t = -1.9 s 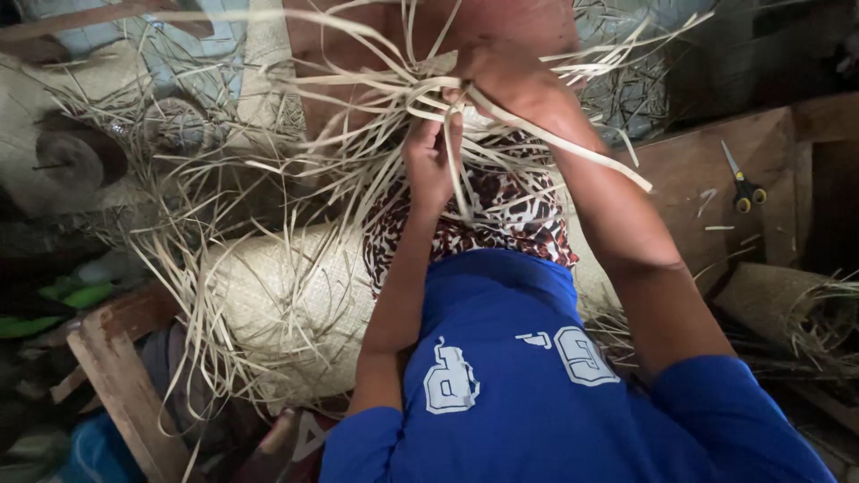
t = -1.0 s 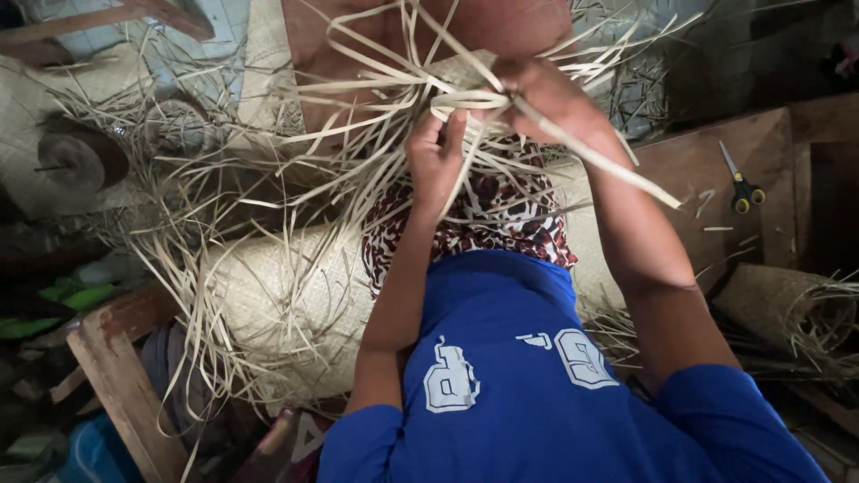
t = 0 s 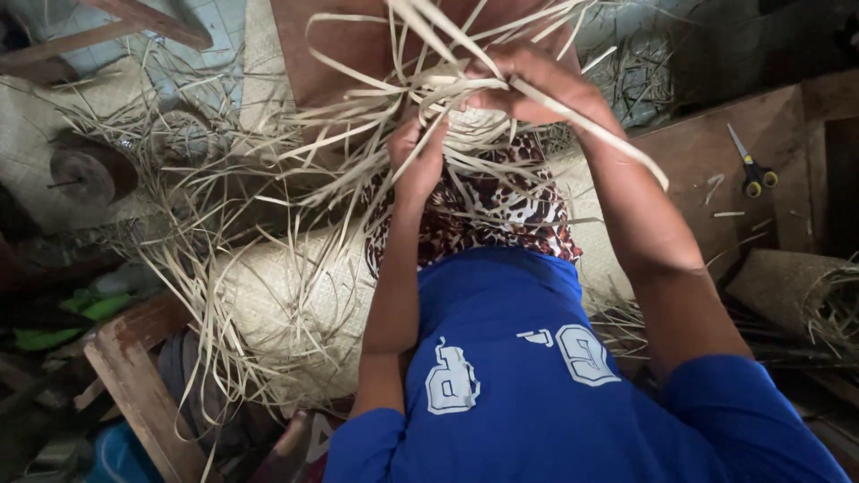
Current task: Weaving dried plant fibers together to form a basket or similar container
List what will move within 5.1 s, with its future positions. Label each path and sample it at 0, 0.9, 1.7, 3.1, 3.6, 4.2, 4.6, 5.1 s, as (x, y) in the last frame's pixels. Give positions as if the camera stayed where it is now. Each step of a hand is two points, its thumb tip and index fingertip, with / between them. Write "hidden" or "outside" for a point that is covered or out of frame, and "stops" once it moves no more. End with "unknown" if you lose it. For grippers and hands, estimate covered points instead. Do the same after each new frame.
small partly woven straw basket with loose strands: (466, 107) (453, 90) (455, 82) (462, 76) (464, 73) (461, 74) (454, 80) (455, 90)
left hand: (446, 118)/(447, 124) (433, 84)/(431, 80) (437, 67)/(429, 102) (445, 66)/(444, 113) (470, 91)/(457, 78) (468, 94)/(457, 81) (440, 89)/(443, 93) (440, 86)/(447, 94)
right hand: (468, 105)/(460, 94) (716, 2)/(731, 12) (436, 185)/(431, 143) (442, 155)/(442, 169) (445, 158)/(447, 170) (437, 172)/(441, 175) (458, 189)/(453, 192) (481, 110)/(496, 43)

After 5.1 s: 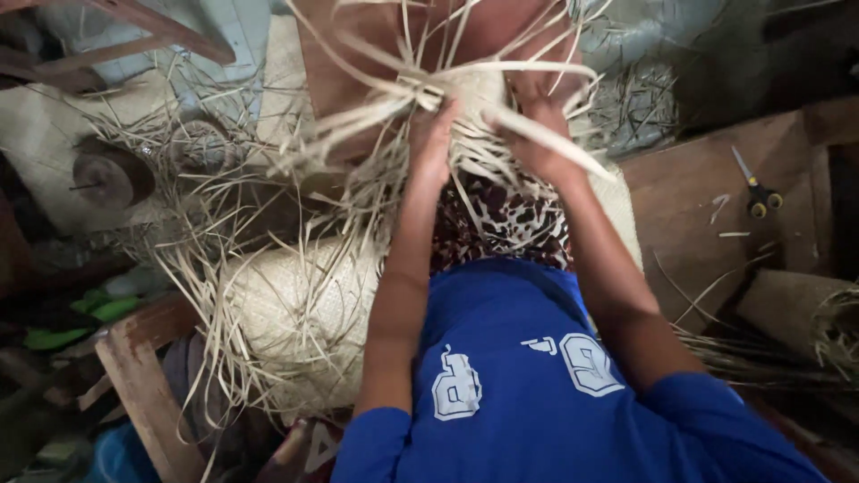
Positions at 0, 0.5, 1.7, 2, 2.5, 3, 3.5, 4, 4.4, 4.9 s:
small partly woven straw basket with loose strands: (470, 102) (459, 116) (464, 133) (471, 135) (472, 134) (476, 130) (478, 125) (456, 144) (451, 148) (448, 151)
left hand: (455, 99)/(461, 107) (460, 128)/(456, 117) (460, 133)/(441, 121) (467, 140)/(462, 130) (459, 141)/(457, 135) (449, 122)/(441, 126) (457, 102)/(455, 130) (429, 175)/(431, 172) (429, 186)/(417, 191) (431, 173)/(423, 211)
right hand: (494, 120)/(511, 59) (462, 138)/(482, 86) (476, 111)/(435, 116) (482, 106)/(440, 116) (477, 107)/(437, 114) (454, 129)/(449, 125) (401, 286)/(384, 286) (482, 163)/(490, 150) (477, 160)/(491, 127) (468, 170)/(459, 121)

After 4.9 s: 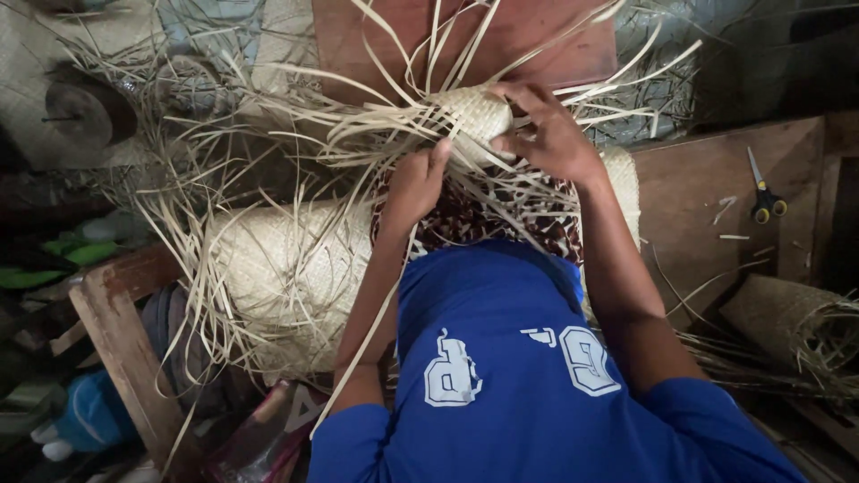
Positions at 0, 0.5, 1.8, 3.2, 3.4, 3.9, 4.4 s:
small partly woven straw basket with loose strands: (470, 122) (524, 84) (492, 88) (509, 85) (510, 86) (502, 102) (500, 104)
left hand: (448, 145)/(433, 185) (495, 101)/(502, 105) (475, 116)/(476, 102) (479, 103)/(492, 95) (481, 101)/(488, 99) (492, 120)/(490, 97) (485, 115)/(493, 110)
right hand: (490, 146)/(487, 90) (538, 128)/(551, 50) (449, 87)/(454, 94) (504, 116)/(513, 139) (505, 123)/(504, 121) (465, 134)/(461, 128) (496, 118)/(488, 103)

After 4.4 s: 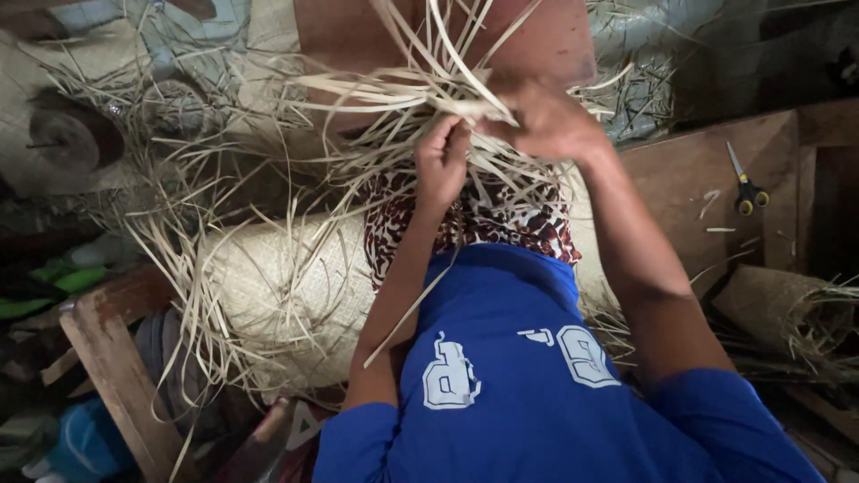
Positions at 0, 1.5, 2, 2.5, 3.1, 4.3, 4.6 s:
small partly woven straw basket with loose strands: (483, 114) (487, 122) (491, 123) (479, 115) (488, 131) (487, 128) (487, 122)
left hand: (469, 125)/(476, 120) (481, 135)/(484, 116) (477, 127)/(479, 123) (475, 138)/(473, 120) (472, 126)/(468, 109) (475, 113)/(455, 144) (451, 106)/(453, 139)
right hand: (479, 128)/(471, 114) (478, 115)/(479, 113) (515, 128)/(522, 122) (477, 126)/(460, 113) (474, 114)/(476, 111) (602, 33)/outside (452, 191)/(461, 139)

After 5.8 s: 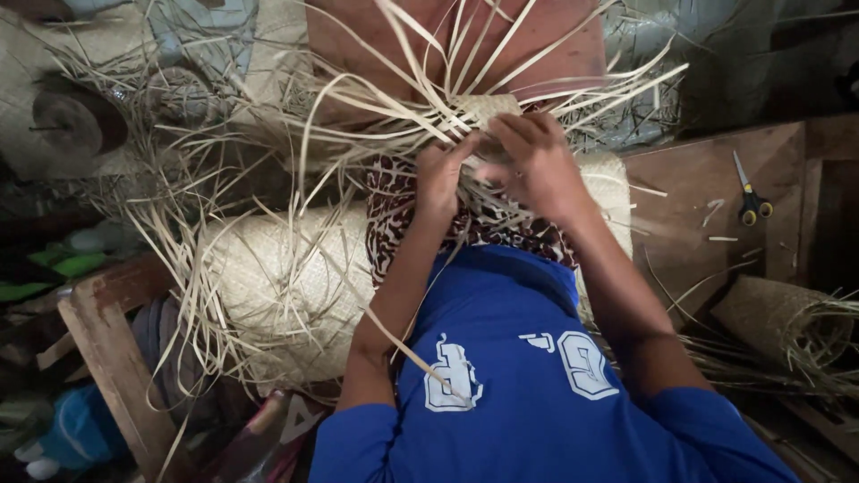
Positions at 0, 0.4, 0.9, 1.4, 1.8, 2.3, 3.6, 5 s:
small partly woven straw basket with loose strands: (483, 129) (480, 130) (495, 123) (481, 136) (477, 143) (478, 150) (497, 133) (502, 136)
left hand: (484, 134)/(471, 143) (479, 141)/(476, 140) (476, 130)/(471, 112) (450, 147)/(440, 157) (460, 164)/(457, 167) (450, 176)/(458, 187) (480, 150)/(483, 147) (495, 145)/(490, 146)
right hand: (474, 173)/(489, 124) (494, 120)/(461, 122) (482, 163)/(471, 174) (494, 130)/(482, 116) (492, 148)/(486, 130) (463, 150)/(458, 141) (504, 169)/(517, 165) (517, 157)/(528, 165)

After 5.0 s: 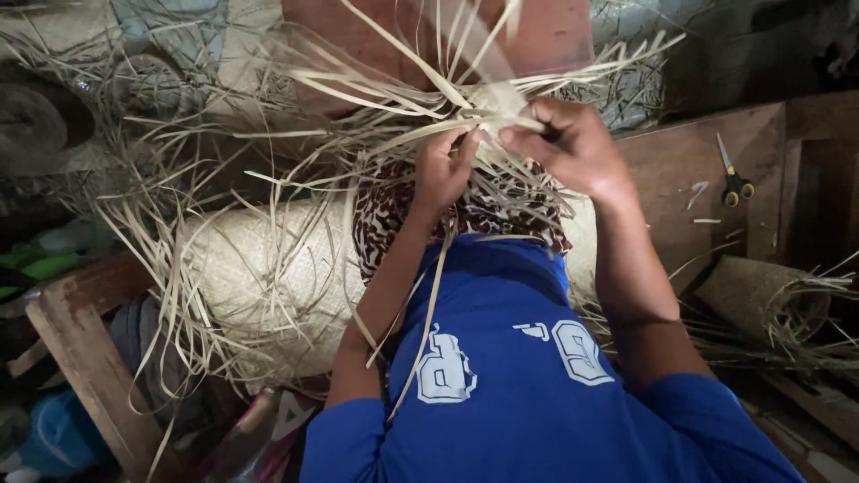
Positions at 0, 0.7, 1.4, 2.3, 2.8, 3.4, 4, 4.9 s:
left hand: (484, 129)/(479, 129) (479, 143)/(478, 137) (473, 130)/(462, 153) (490, 123)/(493, 133) (492, 140)/(492, 133) (477, 126)/(472, 132) (485, 147)/(477, 162) (486, 152)/(481, 142)
right hand: (507, 140)/(518, 148) (472, 152)/(457, 143) (497, 136)/(491, 120) (511, 150)/(528, 146) (487, 131)/(478, 123) (530, 89)/outside (459, 116)/(488, 140) (477, 126)/(470, 130)

